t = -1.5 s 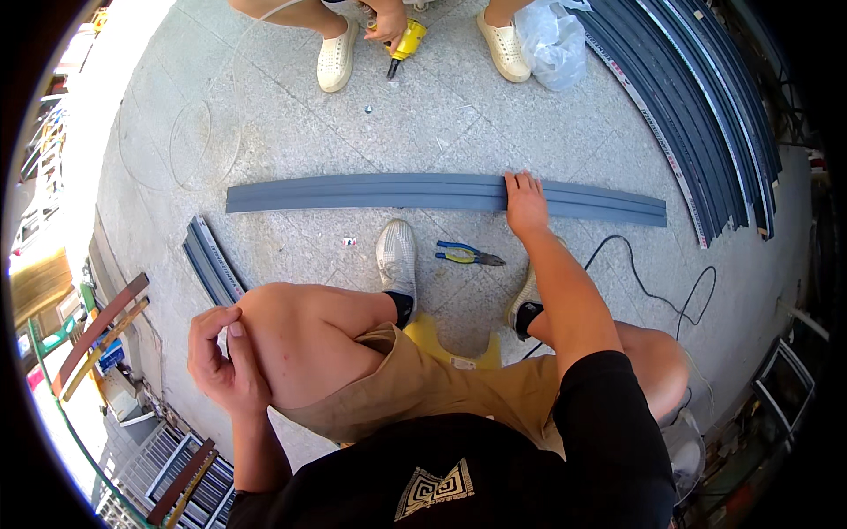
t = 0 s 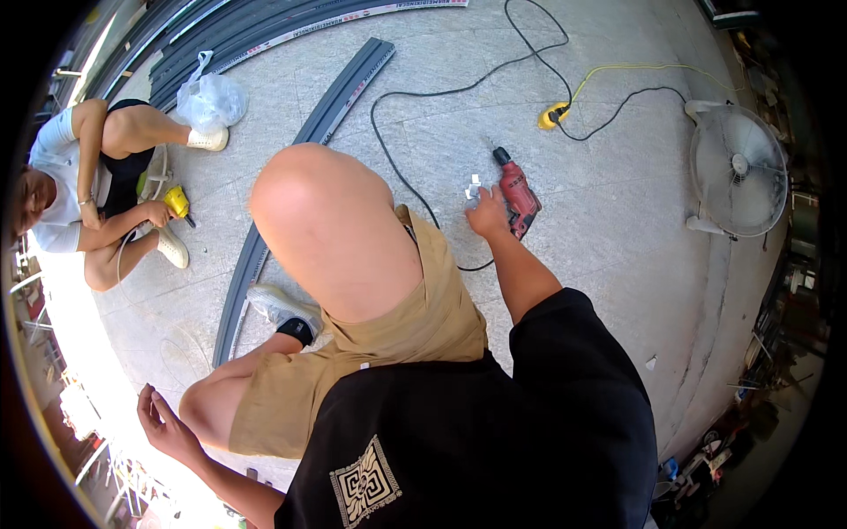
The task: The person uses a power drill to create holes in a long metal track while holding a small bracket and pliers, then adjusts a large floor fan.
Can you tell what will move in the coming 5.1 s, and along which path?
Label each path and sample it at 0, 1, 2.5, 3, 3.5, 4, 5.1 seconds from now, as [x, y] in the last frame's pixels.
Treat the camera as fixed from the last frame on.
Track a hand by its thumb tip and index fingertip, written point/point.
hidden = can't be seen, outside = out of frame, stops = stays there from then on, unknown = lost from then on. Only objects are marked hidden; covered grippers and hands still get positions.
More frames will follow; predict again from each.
small metal bracket: [472, 201] hidden hidden [249, 190] hidden hidden hidden
left hand: [152, 393]/[146, 384] [146, 238]/[151, 211] [231, 294]/[226, 285] [251, 184]/[254, 194] [146, 79]/[139, 104] outside [683, 78]/[668, 87]
right hand: [469, 207]/[483, 186] [225, 121]/[212, 78] [373, 256]/[360, 235] [349, 222]/[355, 212] [499, 283]/[492, 286] [542, 482]/[521, 482] [747, 370]/[739, 370]

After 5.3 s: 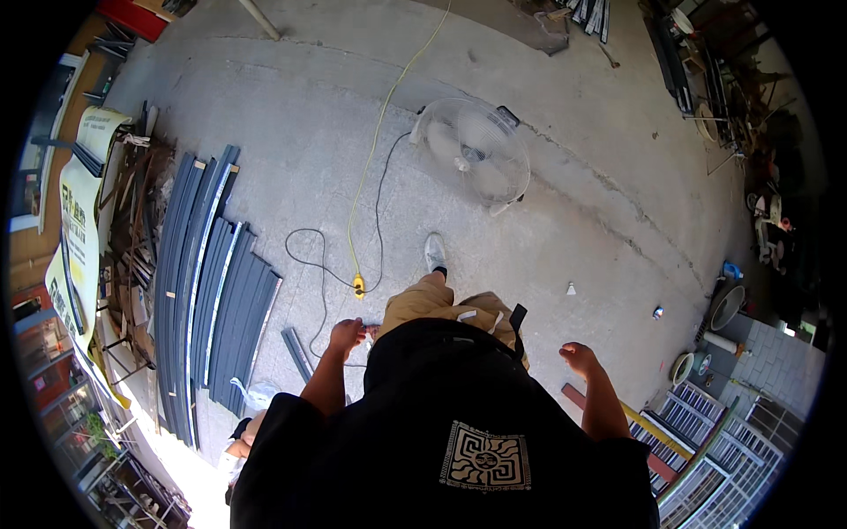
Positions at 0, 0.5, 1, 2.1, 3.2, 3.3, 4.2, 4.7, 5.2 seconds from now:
left hand: [361, 316]/[363, 325] [365, 283]/[372, 290] [371, 312]/[380, 319] [446, 351]/[457, 354] [459, 359]/[469, 361] [458, 354]/[467, 356] [571, 300]/[580, 300] [608, 291]/[617, 287] [628, 260]/[636, 260]
right hand: [559, 348]/[563, 346] [563, 275]/[565, 271] [559, 246]/[561, 243] [557, 208]/[555, 210] [554, 199]/[556, 200] [551, 188]/[551, 189] [560, 115]/[562, 116] [531, 132]/[532, 129] [508, 120]/[510, 124]

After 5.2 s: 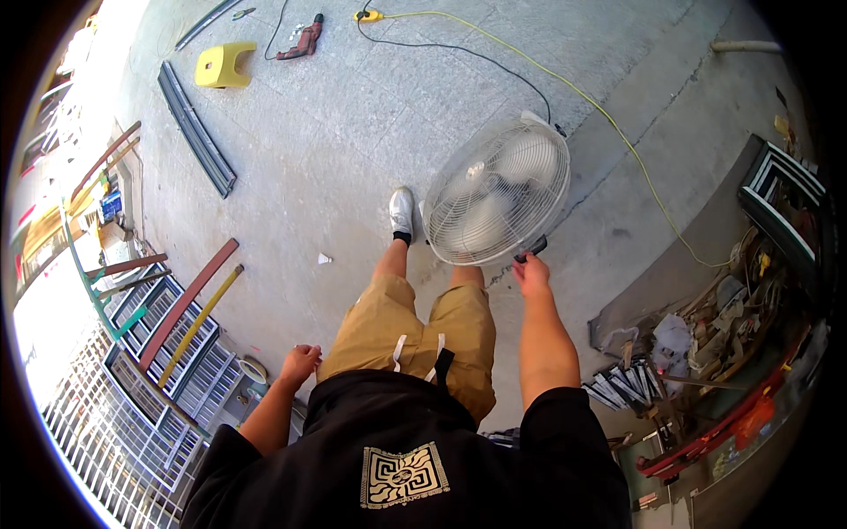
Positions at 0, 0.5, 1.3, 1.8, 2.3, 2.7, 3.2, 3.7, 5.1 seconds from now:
large white floor fan: [498, 193] [494, 193] [495, 193] [494, 194] [498, 197] [501, 204] [507, 217] [506, 219] [512, 211]
small metal bracket: hidden [294, 350] [295, 346] [295, 344] [459, 325] hidden hidden hidden [535, 271]
left hand: [317, 345]/[319, 355] [321, 345]/[324, 355] [321, 342]/[323, 352] [321, 337]/[323, 348] [460, 312]/[458, 320] [526, 290]/[529, 295] [528, 285]/[531, 293] [528, 283]/[531, 292] [532, 272]/[539, 284]
right hand: [527, 249]/[522, 248] [523, 245]/[516, 247] [524, 247]/[518, 249] [537, 240]/[531, 246] [579, 215]/[572, 220] [573, 130]/[572, 138] [562, 129]/[563, 138] [562, 131]/[568, 143] [435, 251]/[428, 245]

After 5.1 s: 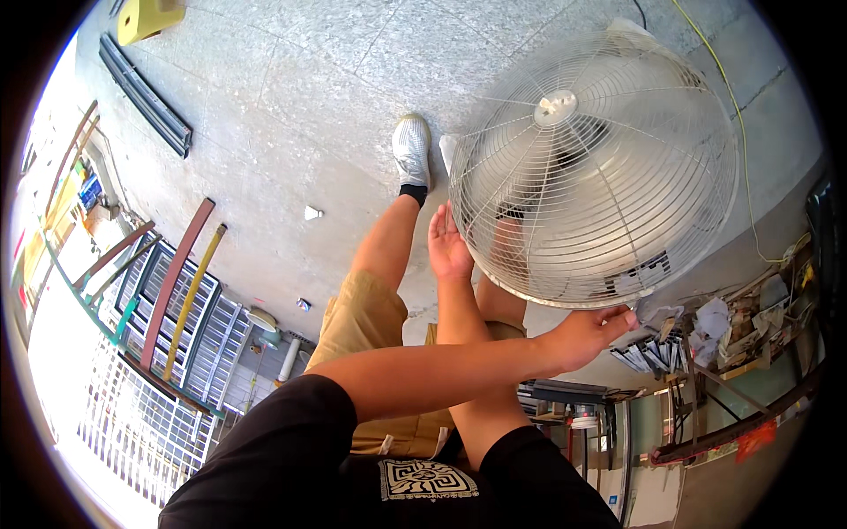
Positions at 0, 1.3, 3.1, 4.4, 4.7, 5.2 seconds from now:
large white floor fan: [592, 172] [577, 133] stops
small metal bracket: [633, 308] [338, 295] hidden hidden hidden hidden
left hand: [631, 315]/[631, 324] [336, 294]/[348, 298] [133, 232]/[145, 237] unknown
right hand: [466, 216]/[456, 204] [572, 292]/[568, 291] unknown

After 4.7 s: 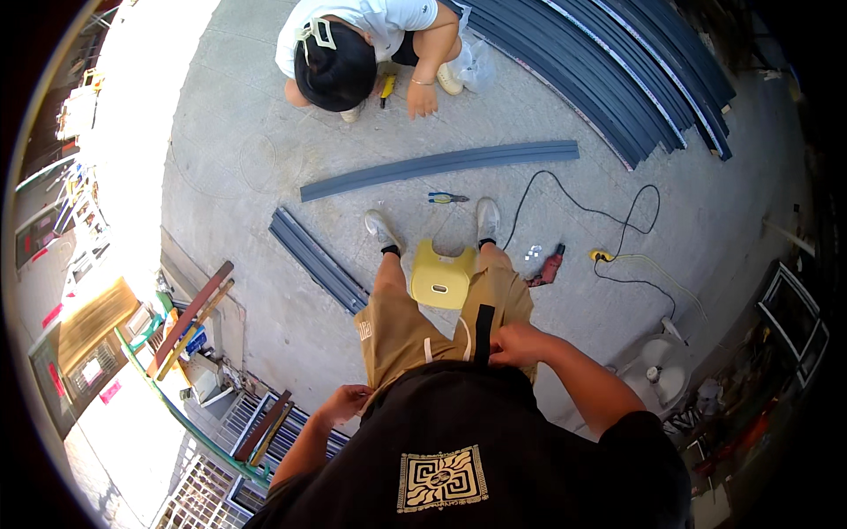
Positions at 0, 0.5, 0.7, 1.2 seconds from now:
small metal bracket: hidden [372, 245] [396, 212] [383, 138]
left hand: [370, 391]/[375, 390] [375, 244]/[379, 245] [396, 214]/[398, 213] [383, 137]/[387, 133]
right hand: [488, 357]/[491, 355] [449, 273]/[451, 268] [461, 216]/[466, 213] [433, 192]/[439, 186]

